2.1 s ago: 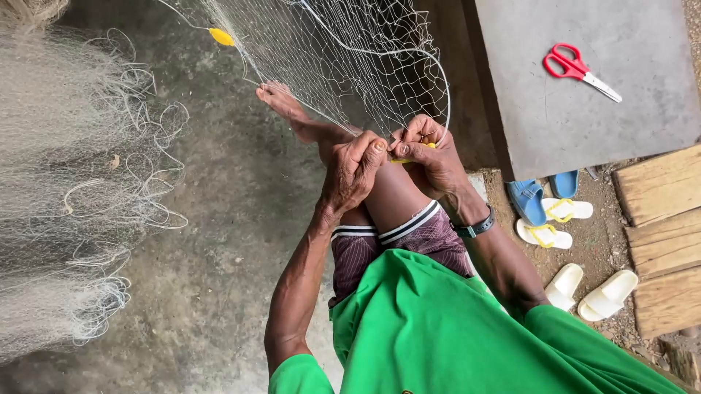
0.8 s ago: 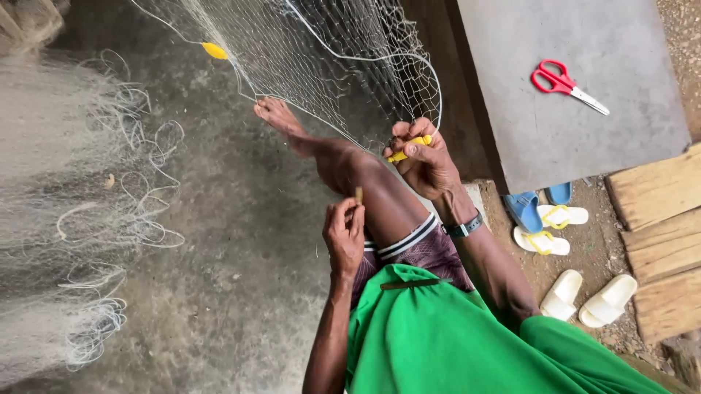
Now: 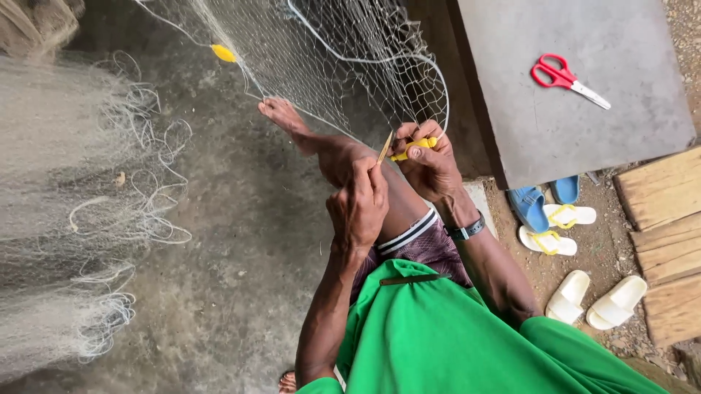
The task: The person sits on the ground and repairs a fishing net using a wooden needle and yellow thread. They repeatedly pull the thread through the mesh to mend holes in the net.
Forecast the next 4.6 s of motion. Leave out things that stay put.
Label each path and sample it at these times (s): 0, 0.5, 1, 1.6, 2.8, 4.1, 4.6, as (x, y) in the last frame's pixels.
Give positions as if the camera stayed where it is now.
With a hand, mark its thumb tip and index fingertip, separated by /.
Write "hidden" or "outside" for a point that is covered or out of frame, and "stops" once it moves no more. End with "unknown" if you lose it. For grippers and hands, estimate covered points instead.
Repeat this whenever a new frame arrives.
wooden netting needle: (384, 150) (342, 157) (348, 133) (447, 61) (352, 160) (338, 28) (351, 44)
white fishing net with yellow floats: (340, 66) (323, 59) (342, 57) (338, 47) (342, 58) (359, 56) (360, 71)
left hand: (373, 166)/(374, 164) (357, 155)/(362, 151) (354, 144)/(355, 136) (418, 63)/(412, 62) (340, 179)/(352, 157) outside/(336, 6) (349, 21)/(351, 28)
right hand: (407, 153)/(416, 139) (381, 154)/(384, 143) (404, 136)/(413, 129) (394, 140)/(412, 136) (394, 148)/(401, 135) (389, 146)/(405, 138) (391, 156)/(404, 150)

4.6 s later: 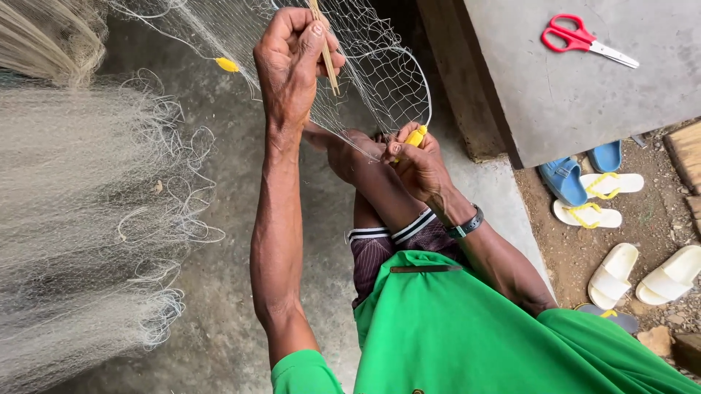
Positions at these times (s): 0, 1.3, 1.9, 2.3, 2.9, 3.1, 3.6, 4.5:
wooden netting needle: (324, 46) (334, 220) (362, 166) (372, 165) (393, 245) (343, 265) (336, 230) (323, 163)
white fishing net with yellow floats: (348, 66) (323, 76) (319, 80) (319, 79) (321, 84) (325, 86) (328, 85) (326, 67)
left hand: (319, 23)/(324, 28) (333, 224)/(346, 216) (352, 170)/(356, 167) (385, 178)/(368, 161) (401, 255)/(401, 256) (353, 284)/(351, 274) (402, 226)/(403, 209) (323, 165)/(332, 154)
right hand: (389, 149)/(403, 140) (382, 163)/(387, 150) (395, 144)/(390, 156) (391, 149)/(388, 151) (384, 163)/(379, 154) (378, 172)/(379, 161) (385, 166)/(387, 153) (401, 128)/(396, 127)

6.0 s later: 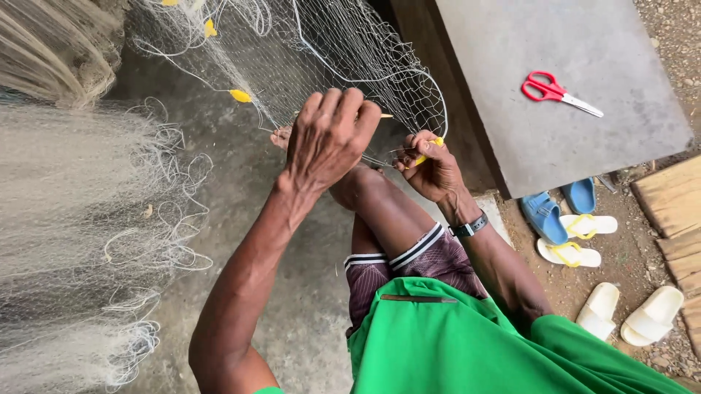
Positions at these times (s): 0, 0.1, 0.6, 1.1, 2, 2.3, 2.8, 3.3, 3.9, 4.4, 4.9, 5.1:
wooden netting needle: (378, 115) (372, 110) (381, 112) (383, 118) (486, 226) (435, 197) (358, 151) (354, 179) (349, 213) (399, 309) hidden hidden
white fishing net with yellow floats: (334, 63) (335, 59) (347, 65) (344, 69) (350, 77) (344, 83) (343, 74) (330, 82) (330, 88) (334, 82) (340, 80) (342, 80)
left hand: (361, 110)/(363, 113) (374, 103)/(372, 109) (371, 109)/(367, 111) (379, 111)/(373, 113) (490, 225)/(484, 228) (429, 197)/(432, 191) (349, 151)/(350, 134) (386, 211)/(396, 205) (332, 224)/(343, 210) (407, 300)/(416, 288) (444, 286)/(453, 277) (442, 287)/(450, 278)
right hand: (419, 144)/(413, 144) (419, 144)/(413, 144) (424, 146)/(417, 144) (423, 151)/(417, 150) (433, 154)/(411, 148) (403, 167)/(407, 159) (419, 145)/(413, 142) (414, 168)/(390, 147) (419, 156)/(394, 155) (420, 146)/(404, 149) (424, 145)/(406, 146) (419, 156)/(399, 143)

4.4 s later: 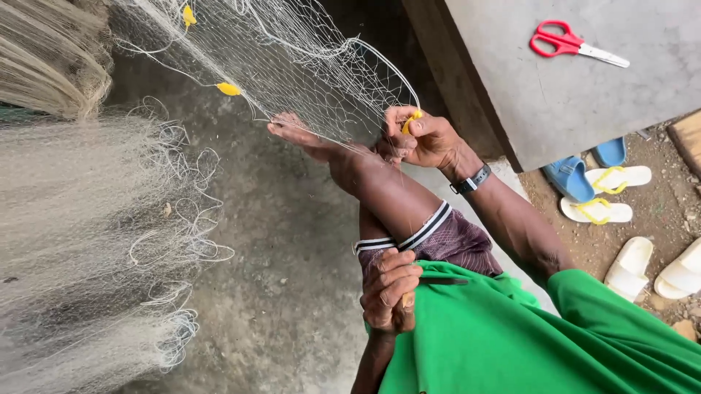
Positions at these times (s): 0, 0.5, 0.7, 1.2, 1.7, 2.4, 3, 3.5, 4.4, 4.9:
wooden netting needle: (399, 306) hidden hidden hidden (455, 287) (453, 239) (416, 279) (418, 312) (367, 140) (398, 180)
white fishing net with yellow floats: (307, 70) (313, 67) (315, 66) (326, 62) (333, 58) (331, 75) (332, 63) (329, 51) (304, 69) (304, 63)
left hand: (406, 297)/(415, 282) (449, 274)/(458, 263) (446, 275)/(455, 264) (427, 316)/(443, 321) (444, 271)/(454, 267) (448, 224)/(455, 225) (405, 270)/(418, 272) (405, 304)/(419, 306) (364, 144)/(362, 134) (403, 215)/(404, 202)
right hand: (410, 129)/(392, 134) (413, 128)/(395, 130) (410, 139)/(387, 127) (407, 147)/(403, 139) (406, 144)/(400, 139) (406, 161)/(400, 156) (402, 143)/(397, 133) (396, 133)/(402, 128) (381, 142)/(383, 140) (379, 137)/(376, 131)

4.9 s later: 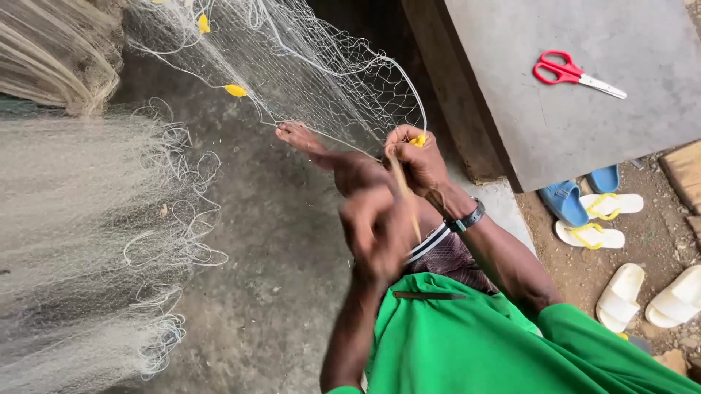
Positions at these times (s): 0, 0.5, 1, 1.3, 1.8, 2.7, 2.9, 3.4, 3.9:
wooden netting needle: (404, 194) (383, 229) (390, 170) (384, 179) (370, 202) (373, 160) (376, 173) (347, 163) (244, 82)
white fishing net with yellow floats: (318, 77) (337, 91) (341, 86) (334, 83) (338, 88) (333, 91) (327, 92) (323, 83) (335, 81)
left hand: (407, 228)/(409, 216) (381, 239)/(387, 225) (382, 180)/(383, 175) (407, 165)/(403, 159) (367, 199)/(368, 192) (364, 162)/(359, 159) (376, 171)/(377, 165) (348, 166)/(358, 156) (236, 77)/(257, 79)
right hand: (385, 151)/(383, 146) (406, 149)/(403, 144) (412, 156)/(409, 150) (405, 169)/(404, 155) (397, 174)/(397, 158) (395, 170)/(402, 158) (397, 169)/(402, 158) (388, 163)/(391, 147) (399, 153)/(407, 139)

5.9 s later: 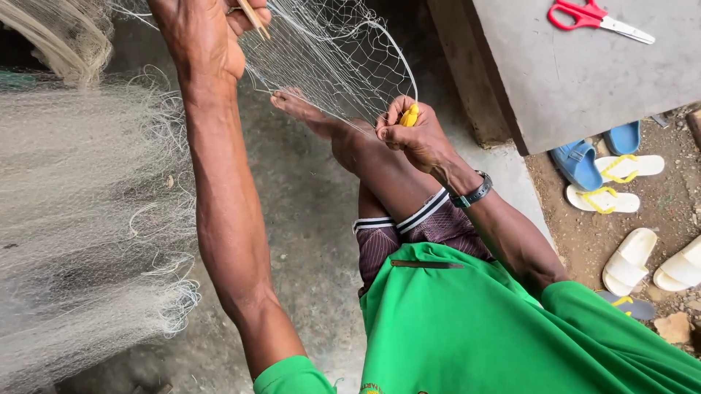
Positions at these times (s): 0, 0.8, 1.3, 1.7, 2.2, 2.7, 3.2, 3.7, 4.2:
wooden netting needle: (250, 13) (238, 115) (312, 230) (372, 251) (375, 186) (378, 142) (377, 144) (364, 187) (347, 244)
white fishing net with yellow floats: (323, 60) (322, 37) (327, 28) (325, 44) (340, 57) (339, 56) (337, 57) (326, 49) (333, 48)
left hand: outside (231, 111)/(254, 113) (316, 239)/(329, 232) (378, 260)/(396, 254) (467, 199)/(480, 194) (369, 155)/(373, 148) (371, 151)/(374, 146) (386, 142)/(377, 129) (353, 268)/(353, 246)
right hand: (382, 138)/(393, 124) (410, 84)/(410, 86) (402, 107)/(414, 96) (389, 124)/(408, 107) (410, 128)/(415, 122) (403, 124)/(407, 120) (402, 123)/(405, 119) (391, 130)/(394, 126) (398, 130)/(404, 122)

